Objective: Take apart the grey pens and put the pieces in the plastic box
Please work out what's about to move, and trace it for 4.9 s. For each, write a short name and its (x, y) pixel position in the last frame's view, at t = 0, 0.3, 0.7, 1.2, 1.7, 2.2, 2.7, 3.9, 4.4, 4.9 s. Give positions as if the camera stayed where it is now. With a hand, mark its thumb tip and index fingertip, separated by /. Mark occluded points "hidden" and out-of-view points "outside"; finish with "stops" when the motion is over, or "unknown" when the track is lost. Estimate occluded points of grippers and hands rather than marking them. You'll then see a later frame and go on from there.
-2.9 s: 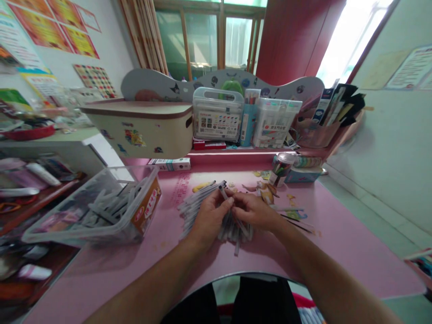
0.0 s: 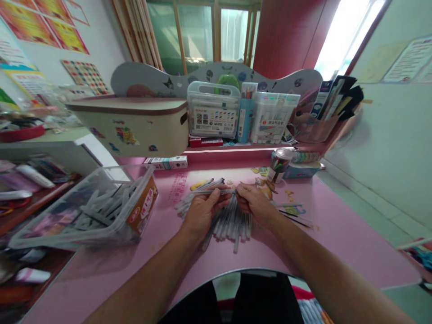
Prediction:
grey pen: (216, 192) (217, 191) (214, 191) (214, 191) (216, 192) (216, 192) (215, 192) (211, 187) (218, 206) (224, 208)
left hand: (222, 189)/(225, 187) (221, 189)/(225, 189) (220, 188)/(223, 188) (219, 188)/(223, 188) (220, 188)/(224, 189) (220, 188)/(224, 189) (220, 188)/(224, 191) (220, 186)/(221, 190) (213, 189)/(215, 196) (224, 197)/(232, 192)
right hand: (234, 186)/(241, 196) (236, 187)/(239, 193) (233, 192)/(238, 193) (232, 192)/(238, 193) (234, 191)/(237, 193) (235, 187)/(236, 194) (239, 199)/(237, 194) (228, 196)/(229, 199) (240, 190)/(234, 188) (229, 198)/(220, 193)

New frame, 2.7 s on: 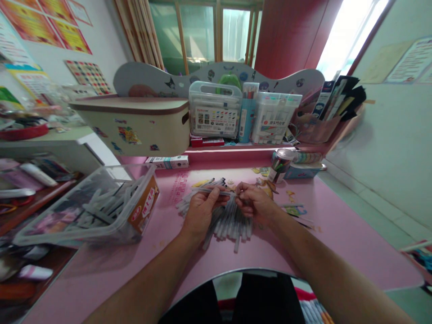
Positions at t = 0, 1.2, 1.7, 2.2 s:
grey pen: (216, 192) (212, 187) (219, 206) (225, 208)
left hand: (221, 188)/(225, 190) (221, 186)/(222, 190) (214, 189)/(216, 196) (225, 196)/(233, 191)
right hand: (240, 199)/(238, 193) (229, 196)/(230, 198) (241, 190)/(235, 188) (230, 198)/(221, 193)

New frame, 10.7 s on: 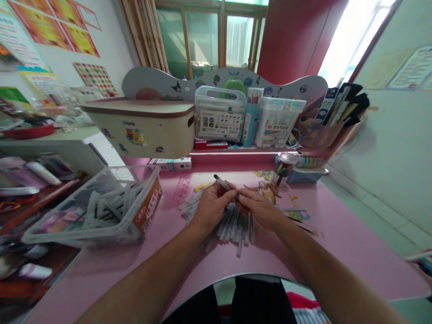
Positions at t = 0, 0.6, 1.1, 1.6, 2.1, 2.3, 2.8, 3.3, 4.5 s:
grey pen: (227, 187) (224, 183) (224, 207) (226, 187) (220, 186) stops
left hand: (237, 191)/(236, 189) (235, 187)/(235, 188) (237, 193)/(235, 190) (235, 193)/(237, 184) (224, 180)/(228, 183) (226, 180)/(229, 183) (224, 180)/(227, 183) (224, 181)/(227, 183) (213, 173)/(218, 178)
right hand: (235, 197)/(234, 202) (234, 196)/(232, 203) (247, 181)/(249, 197) (247, 181)/(254, 197) (245, 187)/(244, 190) (243, 187)/(247, 198) (241, 190)/(244, 197) (240, 190)/(243, 196) (242, 192)/(247, 197)

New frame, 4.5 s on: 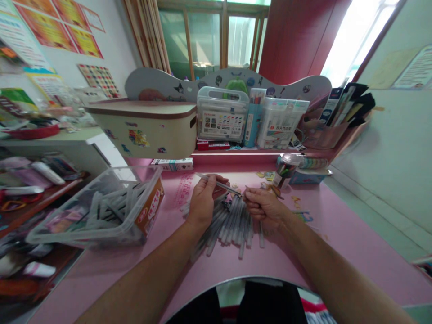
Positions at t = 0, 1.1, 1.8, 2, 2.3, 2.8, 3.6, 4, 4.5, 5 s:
grey pen: (221, 185) (232, 209) (238, 221) (233, 215) (212, 178) (134, 165) hidden hidden hidden hidden
grey pen: (262, 233) (262, 233) (262, 233) (262, 233) (262, 233) (262, 233) (262, 233) (262, 233) (245, 225) (224, 202)
left hand: (215, 174)/(220, 179) (241, 205)/(240, 196) (238, 203)/(241, 199) (236, 196)/(238, 198) (222, 179)/(224, 184) (139, 173)/(136, 169) (227, 212)/(231, 217) (245, 212)/(249, 215) unknown
right hand: (244, 193)/(249, 198) (246, 194)/(239, 191) (235, 208)/(229, 207) (245, 200)/(241, 189) (250, 192)/(247, 186) (250, 192)/(246, 186) (257, 193)/(256, 196) (257, 207)/(259, 208) (234, 207)/(234, 213) (235, 207)/(232, 214)

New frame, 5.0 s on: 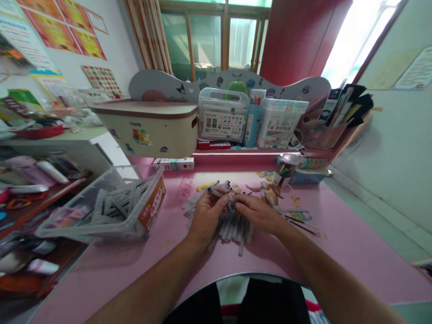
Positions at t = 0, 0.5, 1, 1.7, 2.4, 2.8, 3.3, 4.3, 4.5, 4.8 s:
grey pen: (224, 199) (225, 199) (220, 198) (220, 214) (219, 194) stops
left hand: (229, 196)/(227, 195) (231, 199)/(231, 202) (226, 193)/(221, 186) (233, 204)/(236, 201) (221, 189)/(225, 189) (220, 191)/(223, 190) (221, 190)/(224, 191) (220, 190)/(222, 191) (221, 191)/(224, 191) (217, 189)/(220, 190)
right hand: (235, 205)/(232, 212) (232, 207)/(230, 215) (234, 202)/(234, 206) (240, 191)/(247, 205) (240, 189)/(244, 199) (242, 188)/(243, 200) (241, 189)/(244, 204) (239, 196)/(243, 200) (242, 189)/(239, 201) (240, 195)/(245, 197)

